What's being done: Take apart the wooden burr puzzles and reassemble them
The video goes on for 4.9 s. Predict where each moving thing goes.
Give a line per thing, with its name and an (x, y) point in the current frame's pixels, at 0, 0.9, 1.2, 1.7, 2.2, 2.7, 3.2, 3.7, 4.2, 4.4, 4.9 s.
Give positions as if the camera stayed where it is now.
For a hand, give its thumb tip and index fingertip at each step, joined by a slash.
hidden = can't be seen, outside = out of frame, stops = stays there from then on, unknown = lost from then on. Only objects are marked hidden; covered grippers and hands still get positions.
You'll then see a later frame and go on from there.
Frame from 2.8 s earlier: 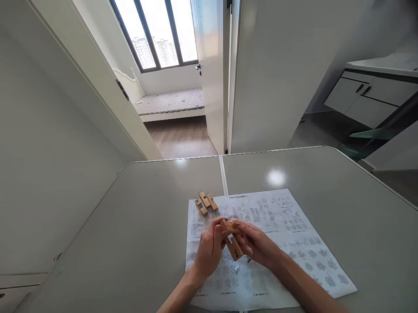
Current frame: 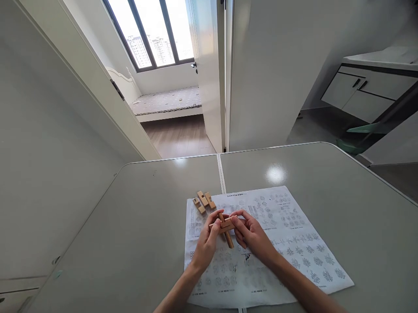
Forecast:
dark wooden cross puzzle: (225, 228) (226, 226) (227, 225) (227, 220) (263, 190) (277, 189) stops
light wooden notched puzzle piece: (199, 205) (199, 205) (199, 205) (199, 205) (199, 205) (199, 205) (199, 205) (197, 207) (199, 206) (207, 212) (217, 231)
light wooden notched puzzle piece: (202, 198) (202, 198) (202, 198) (202, 198) (202, 198) (202, 198) (202, 198) (200, 199) (203, 201) (212, 208) (222, 225)
light wooden notched puzzle piece: (210, 200) (210, 200) (210, 200) (210, 200) (210, 200) (210, 200) (210, 200) (207, 202) (209, 201) (218, 209) (230, 227)
left hand: (219, 220)/(224, 211) (223, 225)/(222, 211) (240, 244)/(219, 207) (231, 233)/(217, 205) (204, 216)/(205, 211) (203, 210)/(191, 198) (206, 213)/(191, 199) (211, 213)/(197, 192) (211, 210)/(204, 193) (218, 220)/(214, 199) (229, 244)/(226, 216)
right hand: (233, 215)/(231, 220) (231, 216)/(227, 217) (234, 213)/(230, 217) (235, 213)/(234, 217) (268, 195)/(267, 197) (279, 190)/(277, 193) (262, 197)/(261, 194) (237, 213)/(234, 215) stops

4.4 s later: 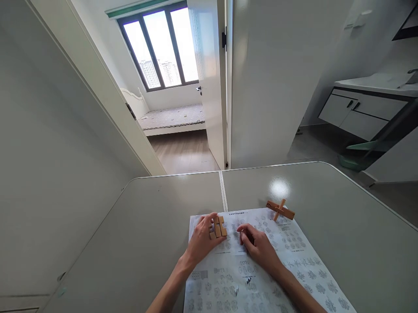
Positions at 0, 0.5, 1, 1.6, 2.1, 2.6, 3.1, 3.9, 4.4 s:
light wooden notched puzzle piece: (212, 230) (222, 250) (217, 249) (220, 247) (219, 245) (218, 243) (217, 240) (222, 236) (225, 236)
light wooden notched puzzle piece: (217, 227) (227, 245) (226, 237) stops
light wooden notched puzzle piece: (223, 227) (234, 246) (234, 246) (233, 247) (225, 269) (227, 254) (226, 243) (237, 243) (227, 243)
left hand: (222, 239)/(218, 216) (234, 264)/(230, 235) (224, 262)/(220, 238) (224, 260)/(217, 233) (226, 262)/(219, 239) (222, 260)/(225, 264) (218, 246)/(222, 243) (224, 244)/(223, 231) (231, 252)/(224, 230)
right hand: (241, 232)/(237, 235) (241, 234)/(237, 236) (237, 262)/(230, 236) (230, 263)/(226, 233) (227, 298)/(216, 253) (225, 273)/(222, 242) (235, 242)/(233, 238) (243, 230)/(231, 227) (231, 249)/(228, 243)

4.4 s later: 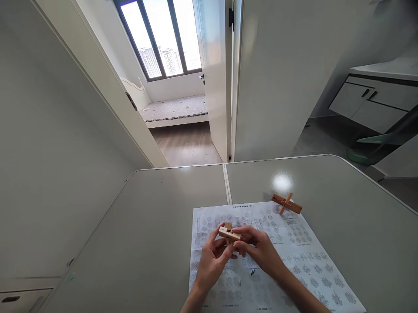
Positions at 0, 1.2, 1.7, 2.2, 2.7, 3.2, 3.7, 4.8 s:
light wooden notched puzzle piece: (228, 229) (230, 229) (230, 230) (229, 241) (230, 245) (231, 248) (230, 249) (232, 257)
light wooden notched puzzle piece: (230, 235) (230, 233) (230, 235) (228, 240) (230, 242) (230, 243) (229, 242) (231, 246)
left hand: (235, 244)/(227, 222) (232, 240)/(224, 221) (233, 244)/(224, 220) (224, 240)/(228, 228) (224, 242)/(229, 234) (226, 243)/(229, 238) (225, 243)/(228, 239) (227, 244)/(231, 247)
right hand: (234, 241)/(232, 235) (238, 238)/(234, 231) (239, 239)/(235, 234) (237, 243)/(233, 238) (235, 245)/(227, 234) (236, 244)/(231, 241) (235, 245)/(230, 239) (234, 242)/(234, 251)

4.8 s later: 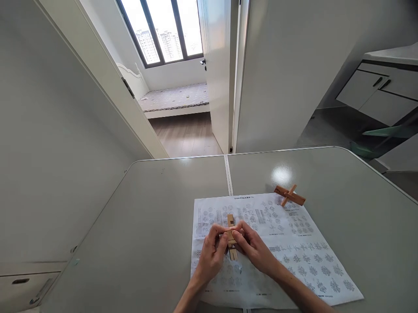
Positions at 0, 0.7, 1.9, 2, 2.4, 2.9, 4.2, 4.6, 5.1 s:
light wooden notched puzzle piece: (232, 246) (229, 234) (224, 228) (224, 228) (223, 227) (220, 225) (230, 233) (230, 234) (234, 236)
light wooden notched puzzle piece: (231, 220) (231, 220) (246, 217) (245, 218) (241, 222) (234, 224) (240, 235) (239, 235) (239, 230)
light wooden notched puzzle piece: (231, 236) (227, 228) (222, 223) (222, 223) (222, 222) (217, 221) (227, 228) (227, 228) (228, 232)
left hand: (227, 234)/(230, 237) (235, 246)/(227, 221) (231, 238)/(221, 216) (231, 238)/(221, 217) (231, 236)/(220, 215) (227, 233)/(214, 213) (238, 245)/(226, 219) (239, 246)/(226, 220) (242, 248)/(231, 221)
right hand: (234, 232)/(234, 240) (243, 218)/(233, 221) (254, 213)/(240, 211) (253, 214)/(242, 216) (241, 229)/(231, 219) (240, 225)/(237, 234) (241, 229)/(228, 232) (242, 234)/(231, 229) (239, 228)/(231, 235)

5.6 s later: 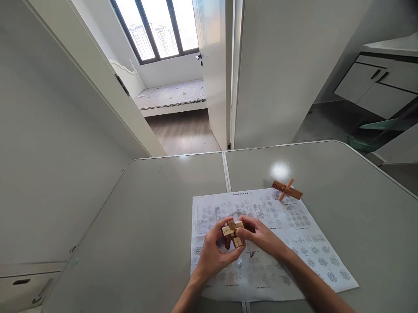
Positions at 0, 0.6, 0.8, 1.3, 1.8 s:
light wooden notched puzzle piece: (235, 235) (232, 234) (233, 236) (232, 242) (233, 246)
light wooden notched puzzle piece: (238, 226) (231, 227) (230, 228) (230, 229) (230, 231)
right hand: (235, 230)/(237, 235) (236, 224)/(233, 231) (235, 227)/(232, 225) (236, 232)/(245, 243) (235, 230)/(246, 246)

